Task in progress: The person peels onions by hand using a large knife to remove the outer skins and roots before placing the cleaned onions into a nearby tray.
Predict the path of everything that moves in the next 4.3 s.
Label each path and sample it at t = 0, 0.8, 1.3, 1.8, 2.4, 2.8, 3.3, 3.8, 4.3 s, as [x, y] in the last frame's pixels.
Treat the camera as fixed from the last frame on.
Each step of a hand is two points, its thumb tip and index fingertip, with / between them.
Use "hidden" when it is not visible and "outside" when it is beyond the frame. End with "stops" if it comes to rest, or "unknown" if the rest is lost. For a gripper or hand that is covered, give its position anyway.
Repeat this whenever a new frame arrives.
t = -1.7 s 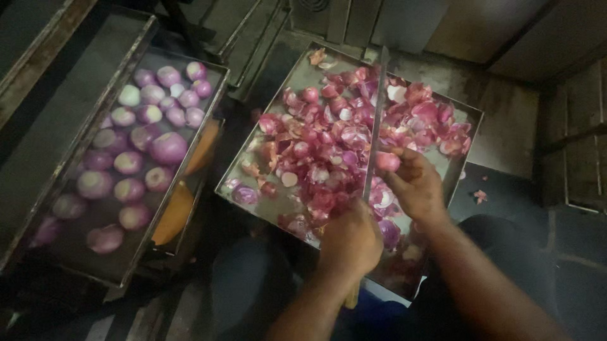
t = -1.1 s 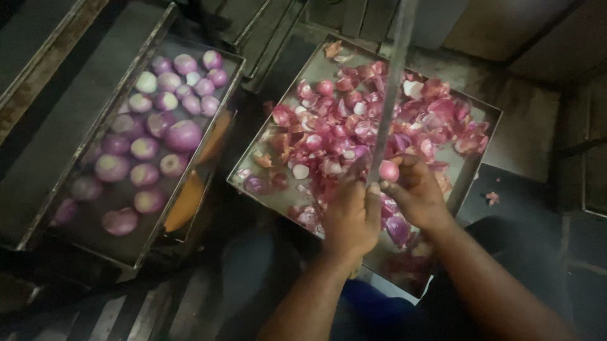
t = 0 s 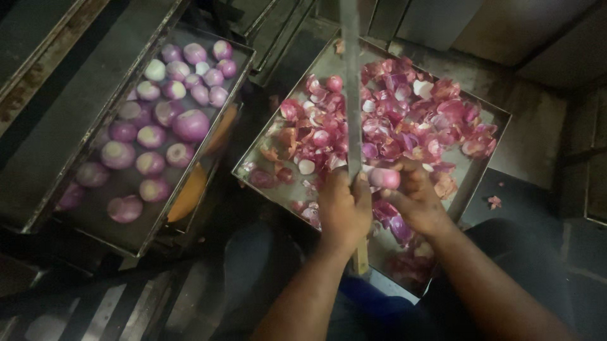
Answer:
long knife with wooden handle: [354, 137] [326, 125] [338, 131] [329, 121] [341, 145] [348, 147] [350, 158] [332, 160] [338, 157]
small red onion: [387, 178] [385, 186] [389, 183] [391, 179] [392, 179] [225, 140] [165, 137] stops
left hand: [364, 176]/[356, 177] [348, 168]/[337, 173] [370, 175]/[359, 170] [358, 168]/[338, 167] [361, 182]/[354, 177] [338, 195]/[348, 179] [359, 169]/[347, 160] [342, 172]/[339, 167] [345, 166]/[346, 161]
right hand: [383, 194]/[392, 169] [389, 197]/[385, 172] [387, 189]/[382, 161] [387, 179]/[393, 166] [408, 173]/[379, 169] [214, 141]/[214, 126] [401, 106]/[392, 105] [384, 186]/[375, 165] [415, 146]/[416, 124]

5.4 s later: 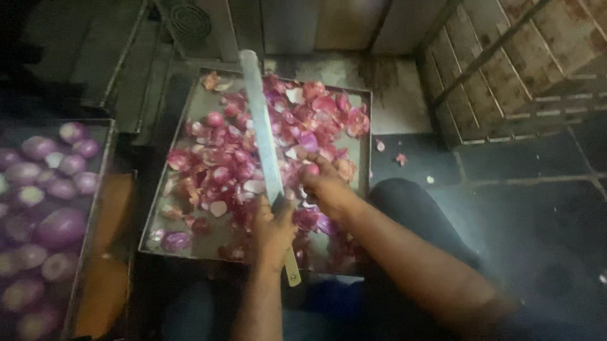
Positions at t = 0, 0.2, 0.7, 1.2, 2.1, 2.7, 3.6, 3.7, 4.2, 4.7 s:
long knife with wooden handle: [270, 169] [272, 163] [295, 175] [318, 193] [261, 158] [243, 166] [292, 164] [295, 167] [325, 191] [284, 157]
small red onion: [311, 170] [301, 177] [315, 174] [332, 157] [287, 177] [293, 189] [319, 176] [322, 175] [338, 154] [313, 173]
left hand: [289, 194]/[282, 191] [285, 191]/[285, 192] [298, 202]/[310, 206] [324, 218]/[329, 232] [296, 204]/[264, 193] [278, 194]/[264, 189] [295, 193]/[308, 198] [299, 195]/[308, 199] [327, 216]/[330, 229] [317, 202]/[300, 201]
right hand: [300, 179]/[298, 156] [297, 159]/[300, 172] [316, 151]/[301, 169] [333, 139]/[320, 144] [298, 170]/[283, 161] [298, 190]/[285, 180] [321, 150]/[310, 167] [321, 150]/[313, 166] [338, 135]/[322, 144] [316, 152]/[300, 166]

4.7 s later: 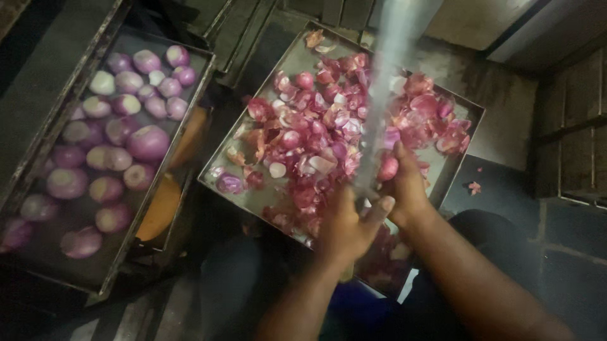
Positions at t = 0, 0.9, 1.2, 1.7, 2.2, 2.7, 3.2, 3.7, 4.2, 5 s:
long knife with wooden handle: [372, 142] [306, 142] [306, 142] [373, 139] [364, 131] [343, 131] [346, 139] [354, 132] [339, 139] [327, 136]
small red onion: [387, 168] [360, 181] [370, 164] [386, 155] [384, 156] [384, 159] [373, 176] [373, 175] [379, 177] [368, 177]
left hand: [391, 202]/[370, 194] [343, 170]/[329, 158] [338, 172]/[330, 162] [369, 198]/[363, 191] [367, 193]/[359, 188] [365, 183]/[351, 179] [352, 180]/[344, 177] [362, 181]/[346, 179] [345, 181]/[335, 177] [357, 180]/[340, 168]
right hand: [400, 147]/[375, 156] [364, 195]/[358, 171] [369, 172]/[370, 157] [380, 166]/[388, 148] [379, 166]/[385, 150] [381, 171]/[390, 152] [372, 187]/[374, 166] [370, 186]/[374, 165] [373, 188]/[373, 167] [375, 179]/[367, 160]

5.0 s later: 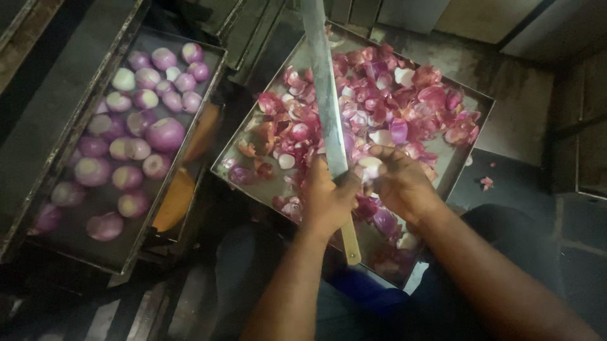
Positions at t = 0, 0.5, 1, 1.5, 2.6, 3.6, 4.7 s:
long knife with wooden handle: [331, 128] [324, 130] [321, 132] [339, 116] [337, 125] [308, 146] [285, 130]
small red onion: [371, 168] [382, 163] [387, 160] [374, 158] [304, 166] [96, 200] [96, 200]
left hand: [360, 171]/[344, 159] [353, 165]/[341, 160] [352, 164]/[340, 157] [364, 169]/[339, 155] [336, 156]/[334, 151] [305, 161]/[296, 154] [294, 152]/[299, 150]
right hand: [379, 170]/[371, 151] [382, 167]/[381, 148] [392, 161]/[386, 145] [381, 168]/[380, 147] [309, 179]/[299, 152] [332, 170]/[329, 151] [331, 103]/[325, 96]

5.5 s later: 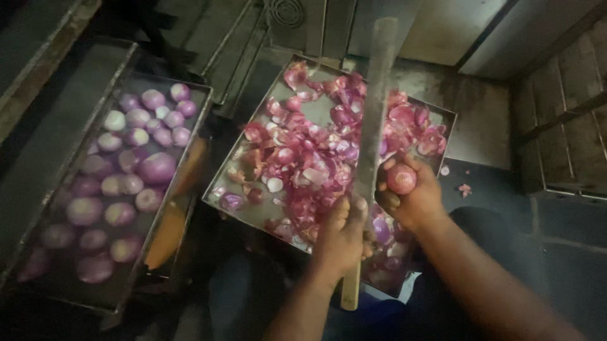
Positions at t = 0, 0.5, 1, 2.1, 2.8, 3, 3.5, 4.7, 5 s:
long knife with wooden handle: [368, 163] [388, 188] [331, 148] [385, 178] [328, 138] [315, 138] [341, 146] [356, 147] [324, 143]
small red onion: [401, 178] [405, 175] [358, 182] [398, 169] [359, 179] [356, 175] [354, 188] [363, 175] [359, 178]
left hand: [363, 200]/[369, 211] [382, 211]/[381, 219] [373, 196]/[335, 182] [381, 206]/[380, 217] [362, 189]/[330, 177] [340, 183]/[324, 179] [339, 195]/[335, 183] [351, 196]/[343, 182] [338, 183]/[332, 183]
right hand: [412, 154]/[391, 165] [413, 157]/[394, 157] [374, 167]/[352, 165] [404, 151]/[382, 154] [380, 165]/[362, 164] [365, 183]/[353, 170] [355, 196]/[353, 175] [360, 188]/[358, 169] [360, 192]/[360, 171]

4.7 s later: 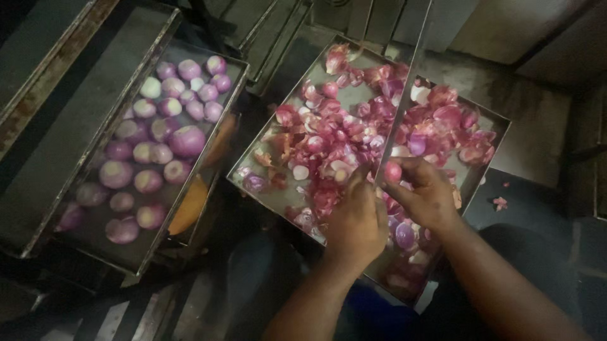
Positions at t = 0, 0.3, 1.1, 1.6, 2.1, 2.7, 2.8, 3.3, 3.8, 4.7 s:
long knife with wooden handle: [391, 142] [356, 134] [328, 128] [324, 134] [329, 139] [339, 140] [335, 140] [340, 154] [353, 157] [309, 160]
small red onion: [392, 171] [388, 175] [384, 183] [385, 179] [387, 175] [399, 170] [400, 171] [367, 139] [169, 187] [179, 195]
left hand: [378, 194]/[371, 178] [366, 179]/[358, 178] [361, 178]/[346, 176] [358, 176]/[346, 171] [378, 183]/[347, 168] [363, 174]/[345, 172] [353, 170]/[338, 169] [347, 185]/[336, 168] [362, 193]/[352, 182] [325, 173]/[319, 172]
right hand: [387, 185]/[388, 165] [387, 190]/[389, 168] [386, 197]/[389, 170] [385, 182]/[385, 163] [392, 181]/[388, 162] [401, 171]/[395, 156] [396, 175]/[394, 159] [356, 147]/[358, 130] [190, 183]/[158, 170] [379, 162]/[375, 139]

